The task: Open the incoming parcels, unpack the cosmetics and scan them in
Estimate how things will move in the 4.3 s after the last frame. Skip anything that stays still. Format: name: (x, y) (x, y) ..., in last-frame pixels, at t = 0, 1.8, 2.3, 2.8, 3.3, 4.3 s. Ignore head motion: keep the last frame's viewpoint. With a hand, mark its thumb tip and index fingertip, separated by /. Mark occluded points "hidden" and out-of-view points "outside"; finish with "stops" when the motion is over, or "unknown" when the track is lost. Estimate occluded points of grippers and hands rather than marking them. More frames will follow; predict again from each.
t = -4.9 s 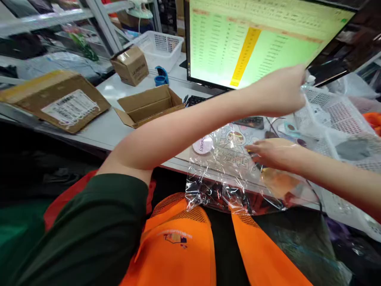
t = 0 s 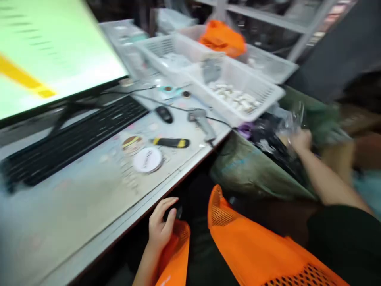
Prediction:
round white cosmetic jar: (148, 160) (142, 166) (125, 224) (111, 194) (115, 205) (84, 210)
left hand: (172, 208)/(177, 202) outside (139, 240)/(118, 204) unknown

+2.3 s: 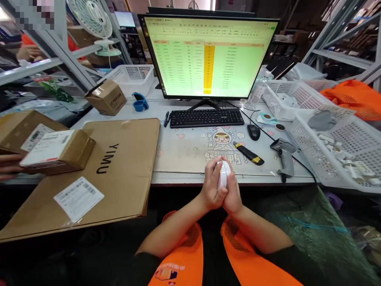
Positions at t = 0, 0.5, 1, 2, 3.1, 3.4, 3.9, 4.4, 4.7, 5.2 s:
round white cosmetic jar: (224, 175) (225, 154) (208, 162) (200, 152) (222, 157) (223, 167) (246, 162) (244, 164) (238, 163) (241, 160)
right hand: (228, 172)/(218, 156) (221, 157)/(223, 141) (232, 155)/(234, 132) (244, 132)/(230, 131) (217, 174)/(219, 146) (215, 186)/(210, 162) (258, 153)/(236, 149) (255, 153)/(235, 150) (248, 153)/(232, 150) (250, 157)/(239, 149)

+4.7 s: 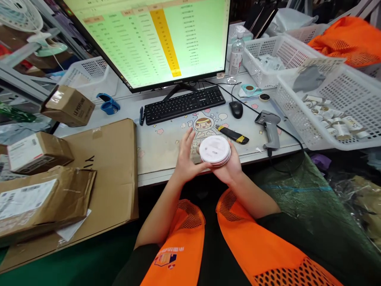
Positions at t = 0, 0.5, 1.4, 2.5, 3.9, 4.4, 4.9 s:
round white cosmetic jar: (215, 151) (215, 150) (224, 154) (205, 153) (213, 165) (226, 169) (223, 176)
left hand: (215, 165)/(203, 137) (215, 166)/(210, 139) (221, 178)/(216, 147) (207, 166)/(202, 144) (219, 186)/(216, 155) (235, 186)/(234, 155) (231, 182)/(225, 152)
right hand: (226, 137)/(208, 138) (226, 143)/(215, 136) (224, 143)/(217, 136) (208, 147)/(200, 140) (215, 155)/(203, 146) (223, 152)/(210, 155) (219, 165)/(206, 161)

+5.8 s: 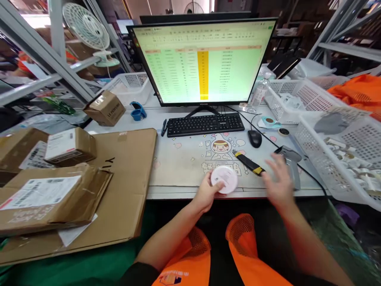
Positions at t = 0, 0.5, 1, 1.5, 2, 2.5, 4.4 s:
round white cosmetic jar: (224, 180) (195, 164) (198, 165) (246, 195) hidden hidden hidden
small brown cardboard parcel: (70, 146) (70, 146) (70, 146) (70, 146) (70, 146) (70, 146) (176, 174)
grey barcode scanner: (292, 163) (298, 168) (253, 176) (291, 164) stops
large flat YIMU cardboard box: (113, 183) (113, 183) (113, 183) (113, 183) (113, 183) (116, 184) (125, 184)
left hand: (225, 181)/(218, 172) (195, 162)/(190, 161) (201, 166)/(192, 164) (243, 190)/(239, 180) (250, 227)/(248, 221) (69, 271)/(89, 254) (167, 184)/(178, 175)
right hand: (267, 172)/(266, 160) (281, 174)/(284, 172) (251, 185)/(252, 178) (254, 196)/(255, 189) unknown

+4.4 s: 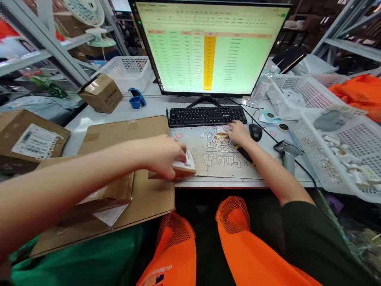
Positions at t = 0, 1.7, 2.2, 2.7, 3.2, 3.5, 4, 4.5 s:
small brown cardboard parcel: (180, 162) (206, 163) (199, 172) (191, 160) (190, 159) (209, 157) (215, 158) (218, 155)
black and yellow utility knife: (244, 153) (244, 153) (244, 153) (244, 153) (244, 153) (244, 147) (258, 167) (242, 184)
left hand: (172, 171)/(183, 163) (207, 172)/(193, 152) (208, 179)/(192, 164) (194, 172)/(181, 162) (194, 172)/(181, 163) (199, 171)/(198, 162) (222, 169)/(217, 155) (223, 170)/(222, 152)

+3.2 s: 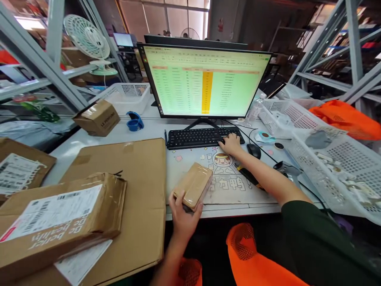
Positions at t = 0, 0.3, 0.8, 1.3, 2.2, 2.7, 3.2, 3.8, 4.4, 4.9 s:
small brown cardboard parcel: (193, 186) (214, 182) (220, 183) (223, 180) (222, 179) (225, 178) (228, 188) (226, 188) (240, 192) (240, 192)
black and yellow utility knife: (248, 176) (246, 168) (264, 189) (252, 212) (253, 199) (268, 200) (261, 221) (262, 213) (270, 210) (264, 199)
left hand: (198, 201)/(184, 192) (204, 199)/(202, 189) (229, 197)/(223, 180) (229, 197)/(227, 176) (230, 197)/(228, 178) (220, 194)/(216, 181) (236, 217)/(224, 185) (233, 210)/(225, 189) (235, 203)/(235, 196) (236, 204)/(236, 196)
right hand: (220, 143)/(224, 139) (241, 170)/(244, 165) (268, 202)/(265, 187) (258, 220)/(252, 206) (256, 207)/(253, 197) (270, 208)/(269, 195) (264, 232)/(260, 217) (262, 221)/(260, 209) (274, 217)/(266, 201) (267, 203)/(265, 194)

